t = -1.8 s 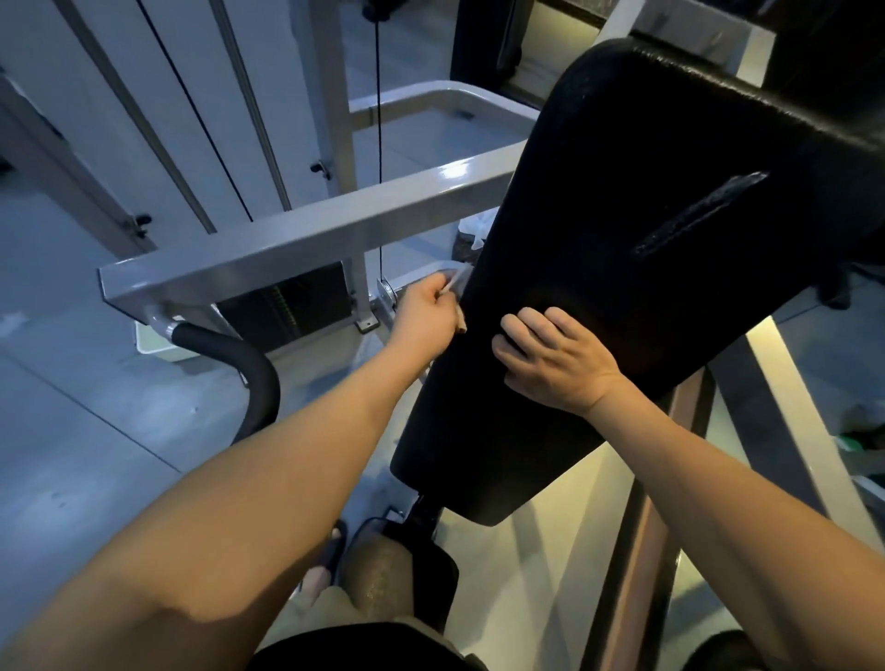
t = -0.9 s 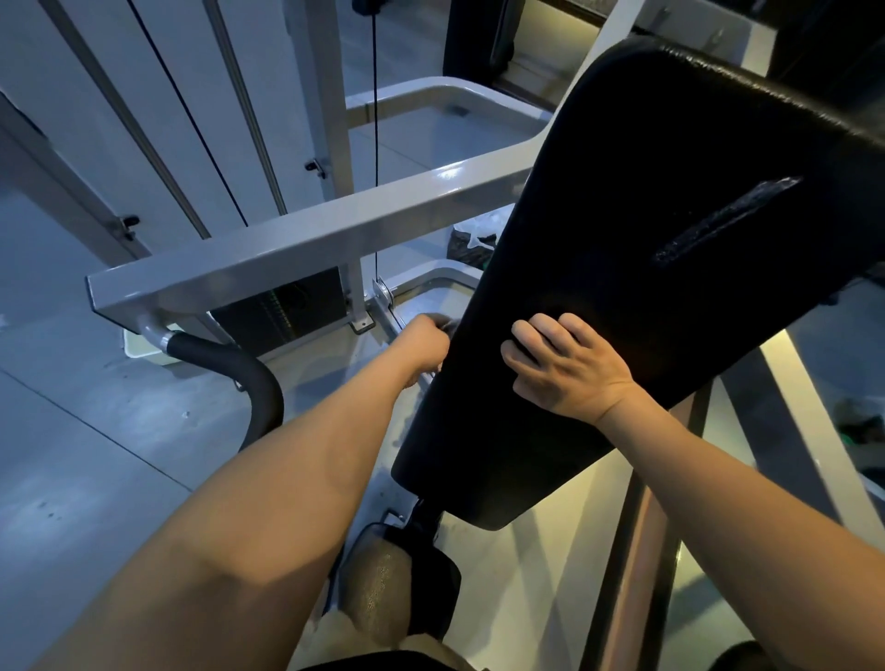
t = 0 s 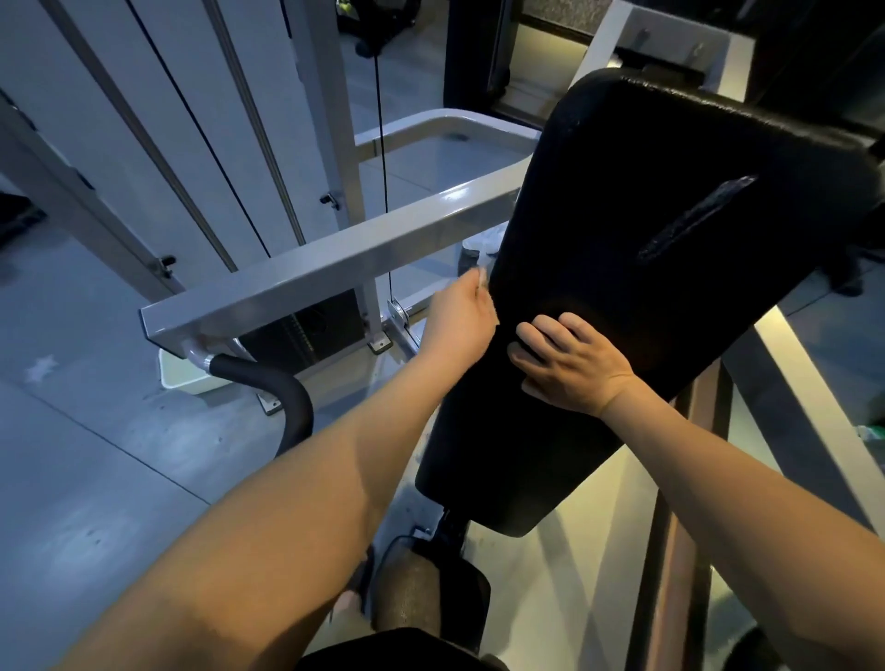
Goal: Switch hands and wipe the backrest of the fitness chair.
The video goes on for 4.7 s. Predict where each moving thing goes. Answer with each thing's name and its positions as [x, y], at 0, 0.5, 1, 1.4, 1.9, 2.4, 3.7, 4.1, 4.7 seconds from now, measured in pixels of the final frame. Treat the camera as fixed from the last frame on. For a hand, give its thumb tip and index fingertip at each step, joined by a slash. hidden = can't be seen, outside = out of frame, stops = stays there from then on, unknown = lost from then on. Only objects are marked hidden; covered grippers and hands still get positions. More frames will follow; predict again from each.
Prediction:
small crumpled white wipe: [485, 277] [487, 266] [445, 373] [481, 275] [519, 168] [536, 135] [645, 67] [691, 85] [693, 88]
left hand: [479, 289]/[481, 309] [477, 282]/[489, 295] [440, 385]/[455, 372] [474, 277]/[498, 265] [515, 175]/[540, 187] [526, 162]/[562, 148] [609, 80]/[658, 75] [643, 111]/[697, 86] [623, 122]/[672, 108]
right hand: [522, 370]/[515, 337] [523, 368]/[516, 337] [522, 365]/[516, 336] [523, 368]/[516, 335] [525, 370]/[518, 338] [526, 373]/[520, 342] [577, 364]/[586, 333] stops

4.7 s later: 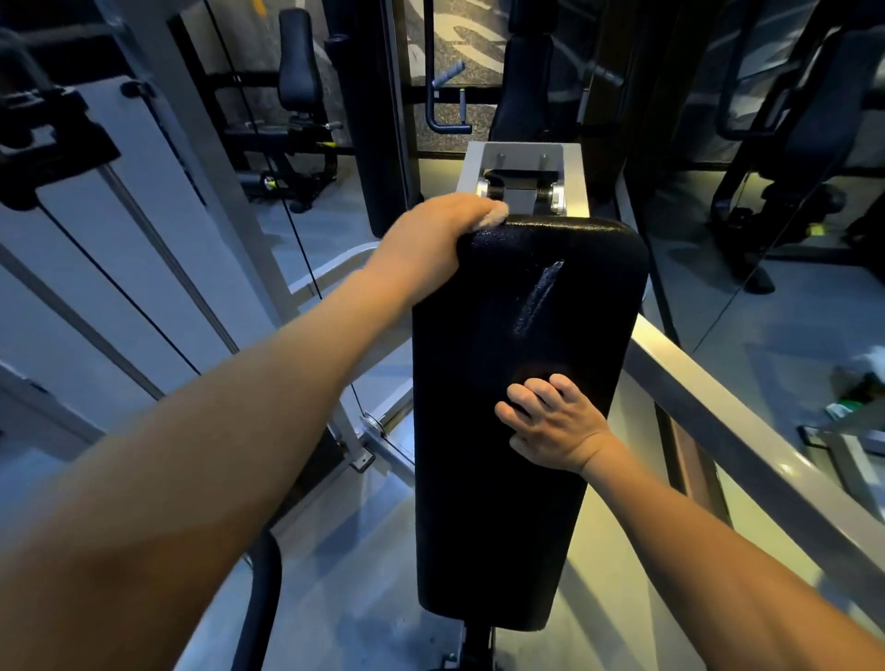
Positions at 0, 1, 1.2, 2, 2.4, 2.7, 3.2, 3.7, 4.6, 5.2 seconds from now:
small crumpled white wipe: [494, 216] [409, 238] [410, 297] [436, 215] [434, 245] [437, 257] [443, 384] [460, 355] [502, 233] [490, 252]
left hand: [458, 246]/[486, 231] [415, 251]/[430, 229] [415, 328]/[402, 274] [414, 249]/[430, 206] [439, 271]/[427, 249] [426, 268]/[430, 219] [441, 400]/[449, 393] [452, 367]/[455, 355] [474, 245]/[493, 218] [478, 277]/[484, 267]

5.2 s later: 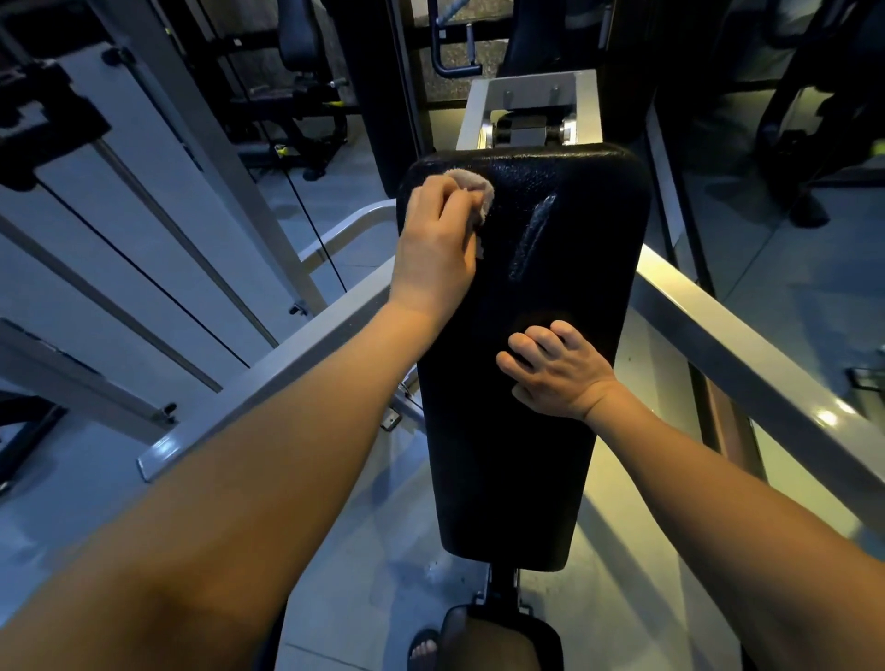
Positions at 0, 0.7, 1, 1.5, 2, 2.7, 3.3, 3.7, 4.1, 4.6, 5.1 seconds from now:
small crumpled white wipe: [474, 191] [486, 422] [540, 432] [604, 345] [566, 360] [643, 324] [673, 186] [664, 201] [661, 154] [592, 138] [545, 140]
left hand: [463, 220]/[470, 209] [479, 414]/[474, 406] [536, 429]/[553, 444] [480, 365]/[474, 326] [470, 345]/[462, 248] [464, 283]/[451, 141] [461, 281]/[448, 146] [463, 280]/[447, 145] [463, 280]/[447, 147] [457, 276]/[443, 145] [453, 274]/[443, 145]
right hand: [514, 376]/[508, 346] [513, 430]/[515, 400] [526, 442]/[540, 393] [619, 356]/[614, 321] [588, 378]/[571, 370] [637, 317]/[633, 302] [676, 189]/[650, 173] [669, 211]/[636, 204] [669, 170]/[641, 156] [610, 136]/[579, 133] [561, 147]/[536, 152]

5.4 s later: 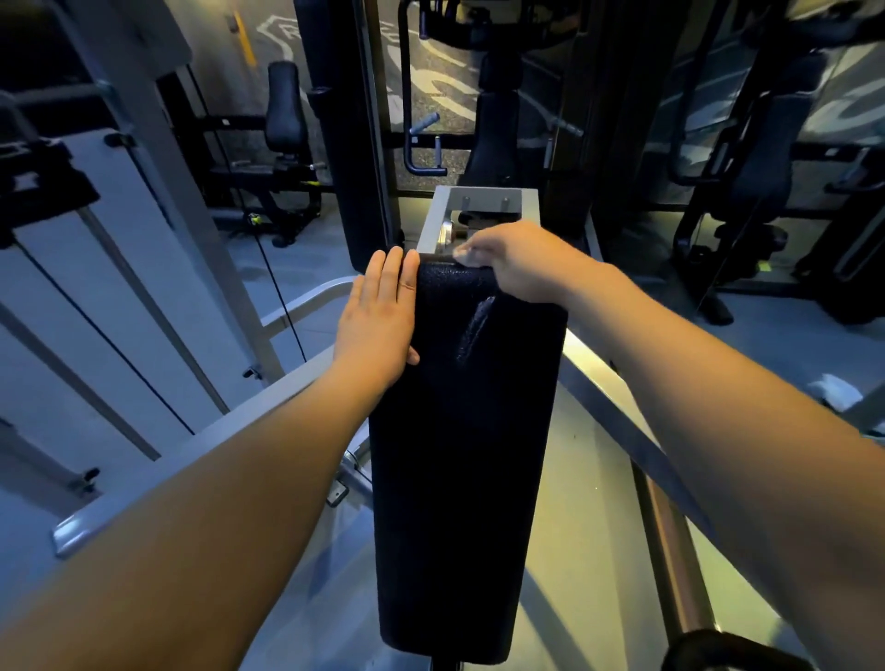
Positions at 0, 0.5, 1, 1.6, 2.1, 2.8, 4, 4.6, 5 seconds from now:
small crumpled white wipe: [463, 253] [449, 250] [397, 251] [426, 251] [516, 258] [452, 257] [481, 258] [535, 306] [532, 282]
left hand: [412, 358]/[404, 250] [419, 358]/[399, 247] [414, 356]/[353, 264] [417, 356]/[355, 268] [412, 355]/[359, 266] [408, 356]/[355, 266] [414, 355]/[361, 264] [435, 354]/[409, 247] [434, 353]/[411, 251]
right hand: [472, 259]/[460, 260] [451, 255]/[442, 258] [393, 252]/[391, 259] [432, 253]/[429, 261] [538, 269]/[514, 266] [450, 239]/[452, 226] [479, 273]/[487, 277] [545, 304]/[551, 296] [543, 288]/[544, 280]

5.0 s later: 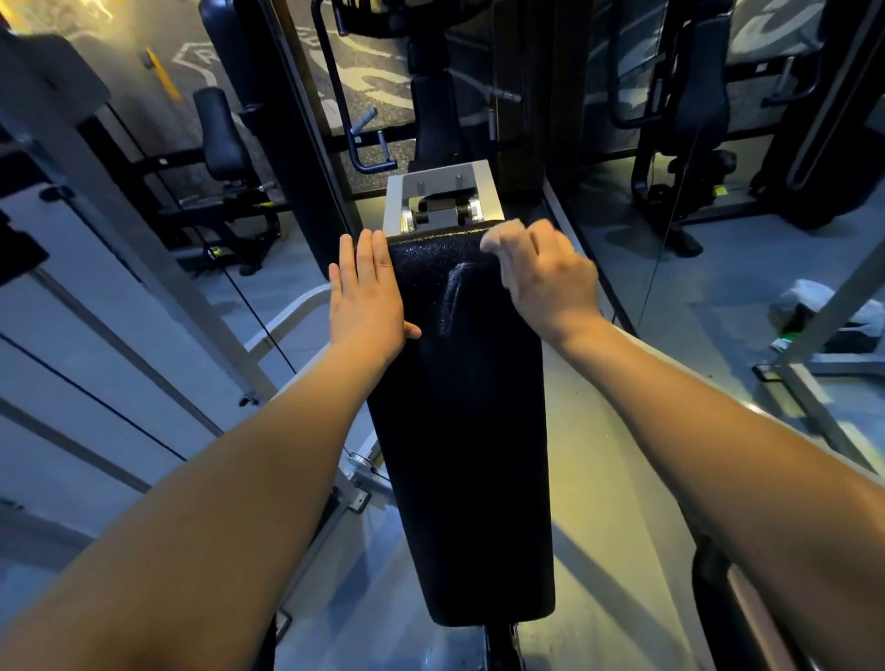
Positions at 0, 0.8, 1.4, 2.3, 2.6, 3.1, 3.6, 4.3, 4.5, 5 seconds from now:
small crumpled white wipe: [494, 238] [456, 323] [449, 309] [447, 282] [450, 285] [424, 263] [418, 297] [441, 428] [454, 297] [462, 447]
left hand: [417, 330]/[371, 234] [420, 330]/[366, 234] [419, 331]/[369, 233] [408, 335]/[367, 233] [407, 336]/[368, 234] [411, 333]/[363, 232] [400, 388]/[352, 309] [404, 386]/[353, 304] stops
right hand: [505, 241]/[505, 233] [466, 326]/[459, 326] [456, 315]/[442, 312] [451, 266]/[477, 246] [448, 295]/[466, 271] [443, 272]/[437, 245] [440, 311]/[438, 305] [460, 432]/[466, 431] [477, 307]/[476, 297] [476, 446]/[474, 442]

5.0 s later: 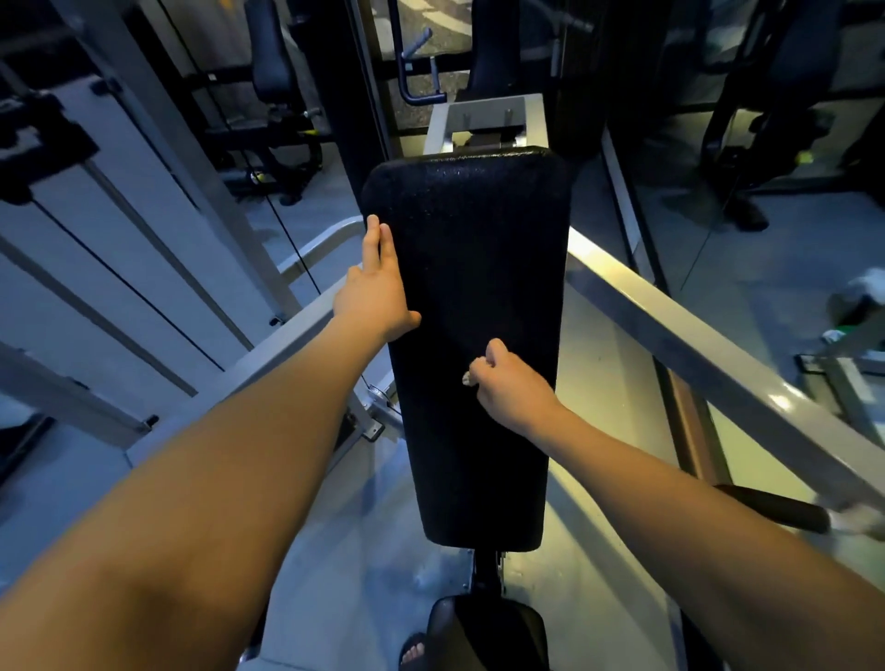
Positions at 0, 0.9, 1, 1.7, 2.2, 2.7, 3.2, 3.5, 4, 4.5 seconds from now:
small crumpled white wipe: [469, 378] [485, 265] [478, 316] [424, 324] [405, 353] [383, 344] [434, 356] [452, 297] [511, 307] [505, 435]
left hand: [416, 315]/[379, 220] [419, 331]/[390, 261] [422, 333]/[390, 261] [378, 343]/[357, 306] [349, 355]/[342, 367] [328, 359]/[331, 360] [376, 352]/[378, 342] [407, 358]/[405, 324] [440, 386]/[439, 327] [466, 434]/[458, 412]
right hand: [483, 379]/[481, 375] [499, 263]/[509, 271] [477, 324]/[478, 312] [431, 322]/[443, 325] [414, 355]/[421, 351] [413, 358]/[407, 351] [441, 356]/[447, 354] [463, 306]/[455, 295] [524, 322]/[515, 307] [510, 446]/[499, 423]

